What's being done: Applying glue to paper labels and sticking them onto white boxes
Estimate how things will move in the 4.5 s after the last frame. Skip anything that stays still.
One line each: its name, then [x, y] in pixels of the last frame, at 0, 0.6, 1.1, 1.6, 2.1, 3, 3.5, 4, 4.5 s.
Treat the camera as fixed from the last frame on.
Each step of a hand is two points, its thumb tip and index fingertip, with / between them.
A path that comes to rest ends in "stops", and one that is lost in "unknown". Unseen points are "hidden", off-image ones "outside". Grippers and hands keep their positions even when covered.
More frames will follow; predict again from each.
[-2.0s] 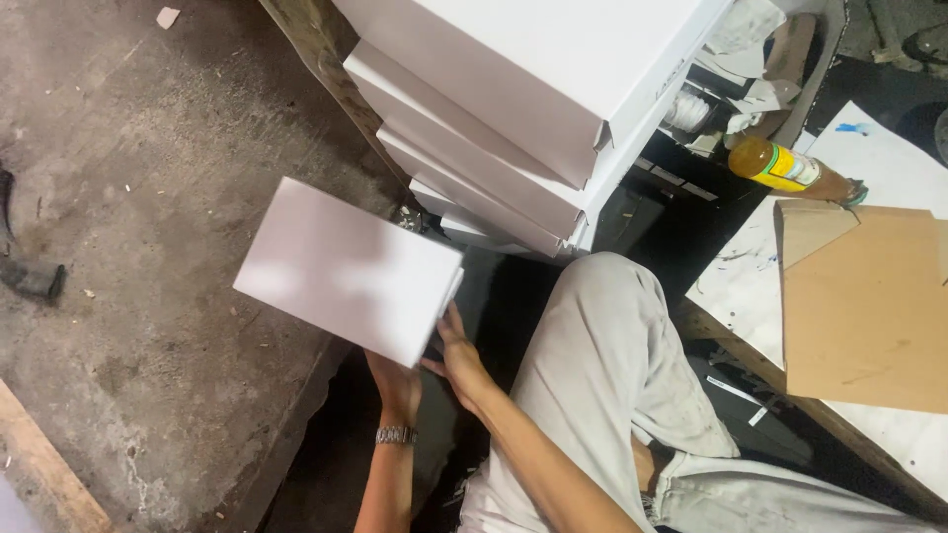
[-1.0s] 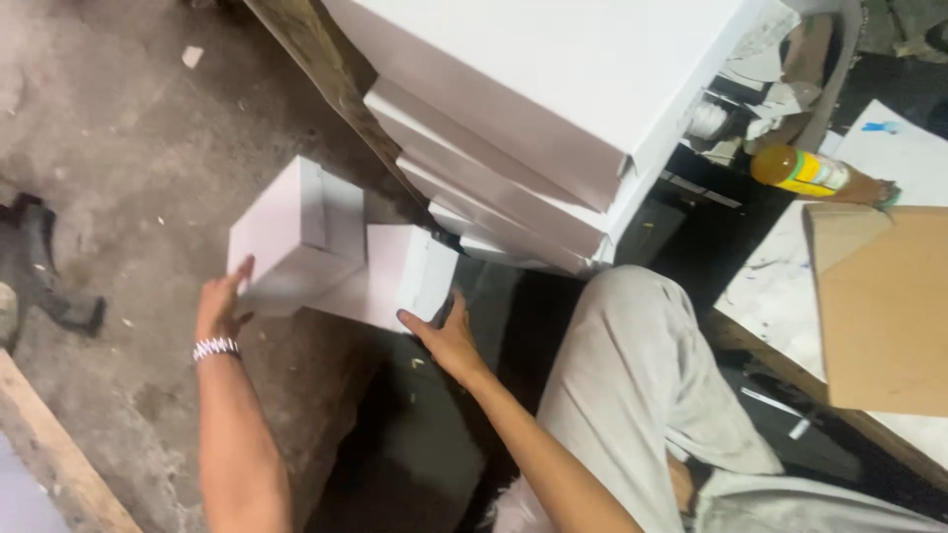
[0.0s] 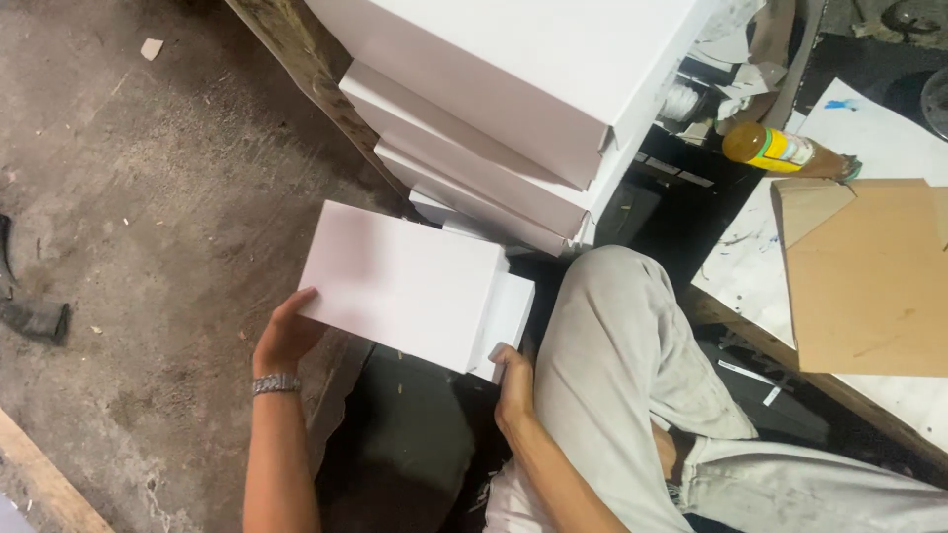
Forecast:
white cardboard box: [400, 286] [385, 322] [343, 355] [295, 304] [272, 202] [263, 230] [249, 255] [322, 228] [289, 228]
white cardboard box: [501, 323] [477, 360] [399, 384] [371, 332] [349, 243] [359, 241] stops
left hand: [286, 290]/[297, 281] [268, 339]/[301, 332] [272, 463]/[298, 421] [250, 411]/[269, 376] [220, 266]/[237, 255] [245, 299]/[280, 301] [257, 326]/[281, 324] [292, 311]/[295, 304] [271, 288]/[288, 292]
right hand: [489, 351]/[495, 341] [459, 362]/[479, 320] [434, 321]/[437, 292] [419, 298]/[431, 289] [426, 318]/[427, 309] [412, 335]/[414, 324] [415, 338]/[419, 324] [382, 285]/[391, 271] [369, 281]/[375, 243]

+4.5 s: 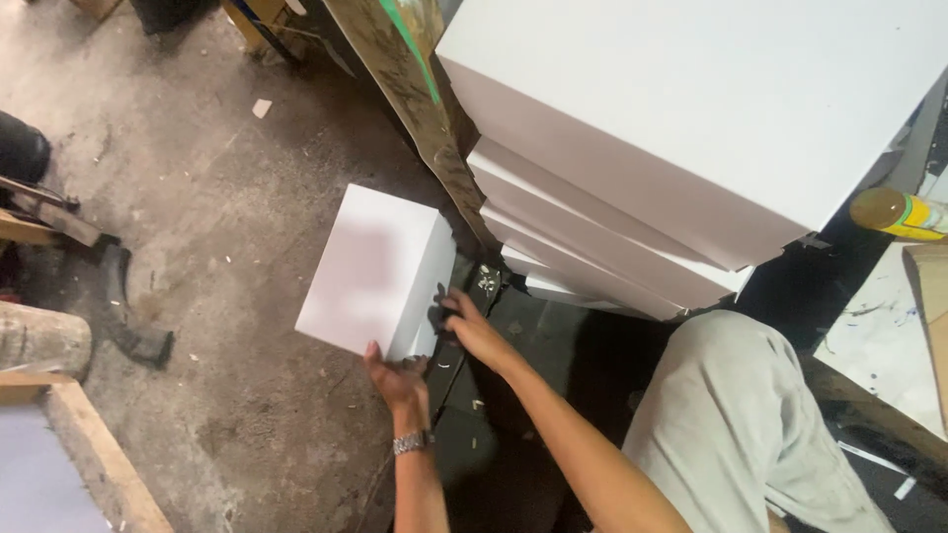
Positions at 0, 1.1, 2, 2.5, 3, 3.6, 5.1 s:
white cardboard box: [370, 272] [354, 255] [388, 240] stops
narrow white paper label: [904, 487] [904, 487] [904, 487] [904, 487] [904, 487] [904, 487] [894, 457]
left hand: [362, 335]/[371, 337] [350, 321]/[366, 308] [560, 417]/[547, 417] outside outside [926, 502]/[897, 496] [883, 482]/[881, 471]
right hand: [448, 329]/[452, 290] [504, 380]/[505, 360] [591, 494]/[589, 492] outside outside outside outside

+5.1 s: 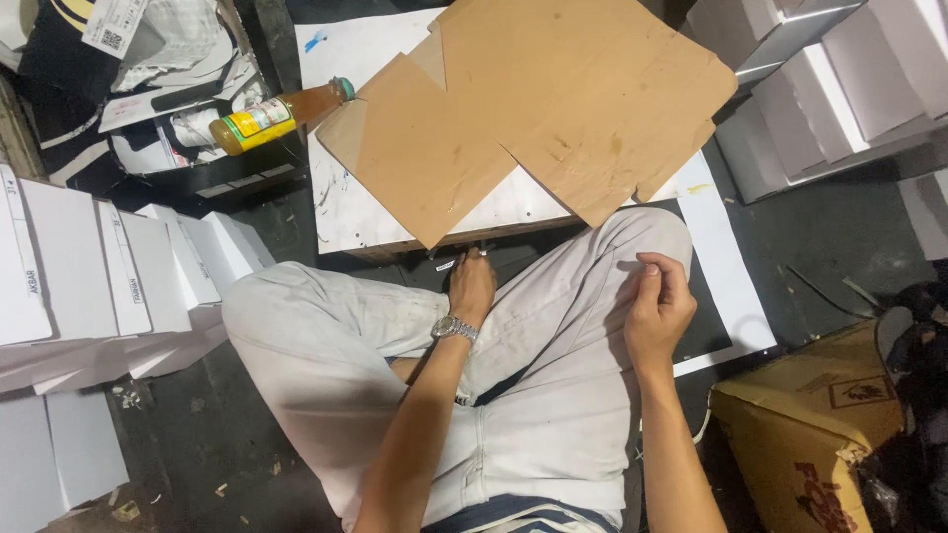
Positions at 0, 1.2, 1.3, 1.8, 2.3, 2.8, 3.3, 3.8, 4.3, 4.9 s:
glue bottle with yellow label: [279, 117] [279, 117] [279, 117] [279, 117] [270, 116] [329, 32] outside [425, 110] [444, 63] [423, 103]
narrow white paper label: [483, 249] [422, 167] [412, 163] [411, 161] [415, 141] [400, 172] [396, 151] [401, 171] [402, 154] [401, 167]
left hand: [486, 270]/[483, 263] [387, 195]/[405, 193] [385, 192]/[398, 194] [393, 204]/[395, 187] [402, 229]/[405, 224] [405, 215]/[403, 200] [399, 205]/[395, 182] [408, 209]/[404, 197] stops
right hand: [655, 267]/[641, 258] [438, 148]/[435, 154] [429, 139]/[425, 146] [428, 137]/[427, 120] [322, 135]/[286, 97] [308, 67]/[301, 18] outside [395, 140]/[402, 102] [421, 89]/[437, 50] [398, 122]/[392, 95]

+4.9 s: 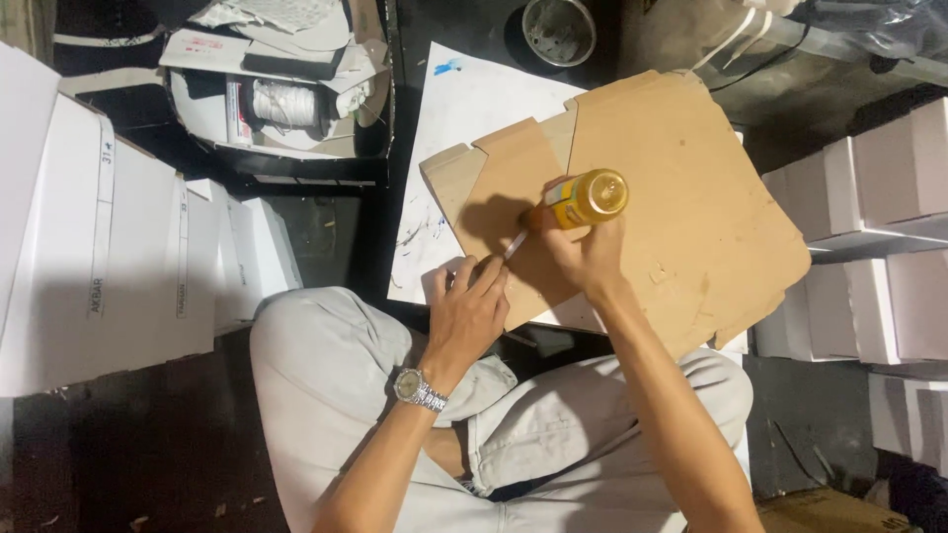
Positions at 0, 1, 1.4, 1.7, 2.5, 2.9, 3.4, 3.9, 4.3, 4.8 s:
glue bottle with yellow label: [581, 201] [579, 186] [576, 204] [579, 205] [622, 145] [560, 218] [598, 181] [594, 175] [590, 175] [574, 202]
right hand: [546, 208]/[555, 183] [536, 199]/[553, 173] [532, 214]/[549, 190] [547, 187]/[560, 174] [596, 153]/[611, 141] [580, 166]/[607, 153] [594, 146]/[616, 134] [563, 170]/[589, 155] [561, 205]/[584, 191] [556, 203]/[580, 184]

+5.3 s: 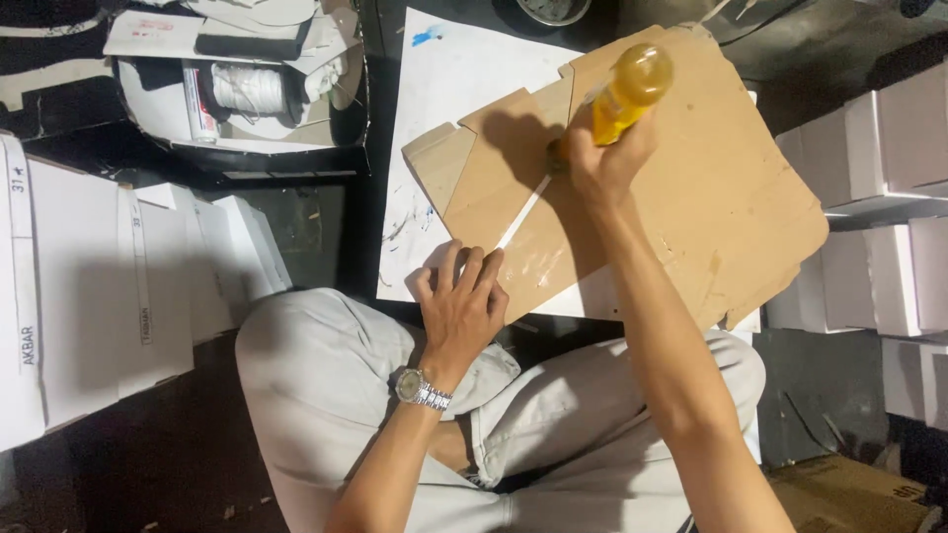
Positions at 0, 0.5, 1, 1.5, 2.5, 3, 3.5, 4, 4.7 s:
glue bottle with yellow label: [616, 104] [732, 189] [728, 268] [759, 272] [759, 265] [746, 257] [747, 247] [751, 247] [735, 245]
narrow white paper label: [521, 216] [528, 214] [534, 218] [538, 221] [545, 226] [620, 184] [629, 204] [563, 219] [574, 244]
left hand: [489, 281]/[501, 253] [495, 280]/[506, 251] [509, 256]/[508, 256] [519, 252]/[525, 249] [574, 170]/[583, 172] [616, 183]/[631, 166] [629, 192]/[633, 173] [573, 266]/[574, 251] [584, 299]/[580, 290]
right hand: [581, 127]/[615, 99] [684, 184]/[721, 173] [707, 258]/[739, 252] [733, 263]/[767, 254] [732, 256]/[755, 250] [720, 251]/[748, 244] [731, 242]/[753, 236] [724, 243]/[753, 233] [711, 241]/[742, 234]

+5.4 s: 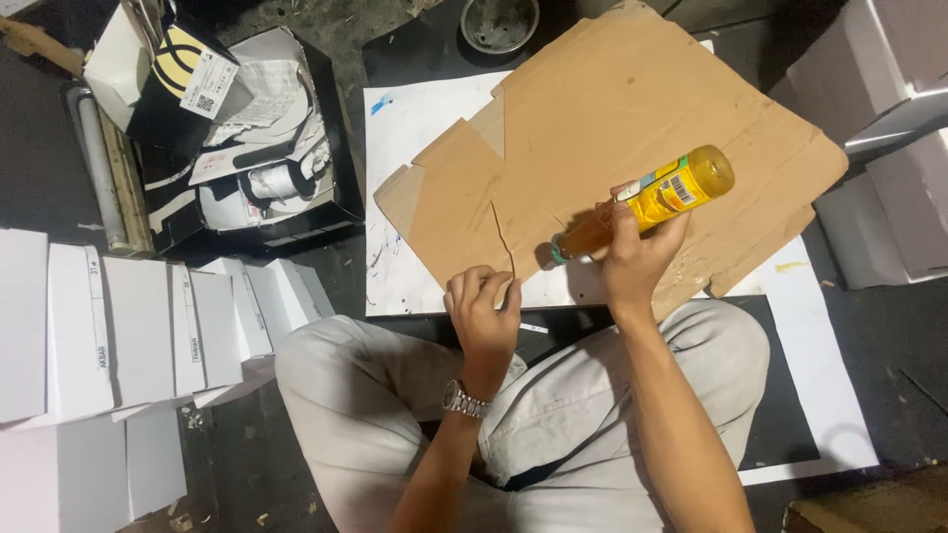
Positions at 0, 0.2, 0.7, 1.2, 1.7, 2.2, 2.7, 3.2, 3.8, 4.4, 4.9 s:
glue bottle with yellow label: [649, 203] [649, 204] [644, 203] [628, 206] [632, 206] [635, 206] [646, 204] [650, 204] [649, 203] [490, 212] [493, 200]
narrow white paper label: [504, 240] [497, 240] [483, 256] [493, 269] [491, 272] [487, 270] [494, 270] [492, 256] [455, 231] [445, 278] [439, 269]
left hand: [518, 282]/[510, 281] [501, 279]/[500, 282] [467, 300]/[470, 296] [481, 323]/[475, 306] [474, 329]/[473, 312] [477, 246]/[478, 241] [499, 228]/[517, 235] [476, 229]/[499, 220] [426, 250]/[421, 244] [424, 296]/[426, 296] [422, 295]/[427, 295]
right hand: [622, 205]/[651, 189] [621, 206]/[652, 188] [616, 206]/[646, 188] [603, 212]/[629, 193] [605, 213]/[633, 192] [609, 212]/[636, 192] [614, 207]/[645, 190] [614, 207]/[646, 189] [617, 206]/[650, 189] [456, 229]/[470, 200] [460, 211]/[473, 191]

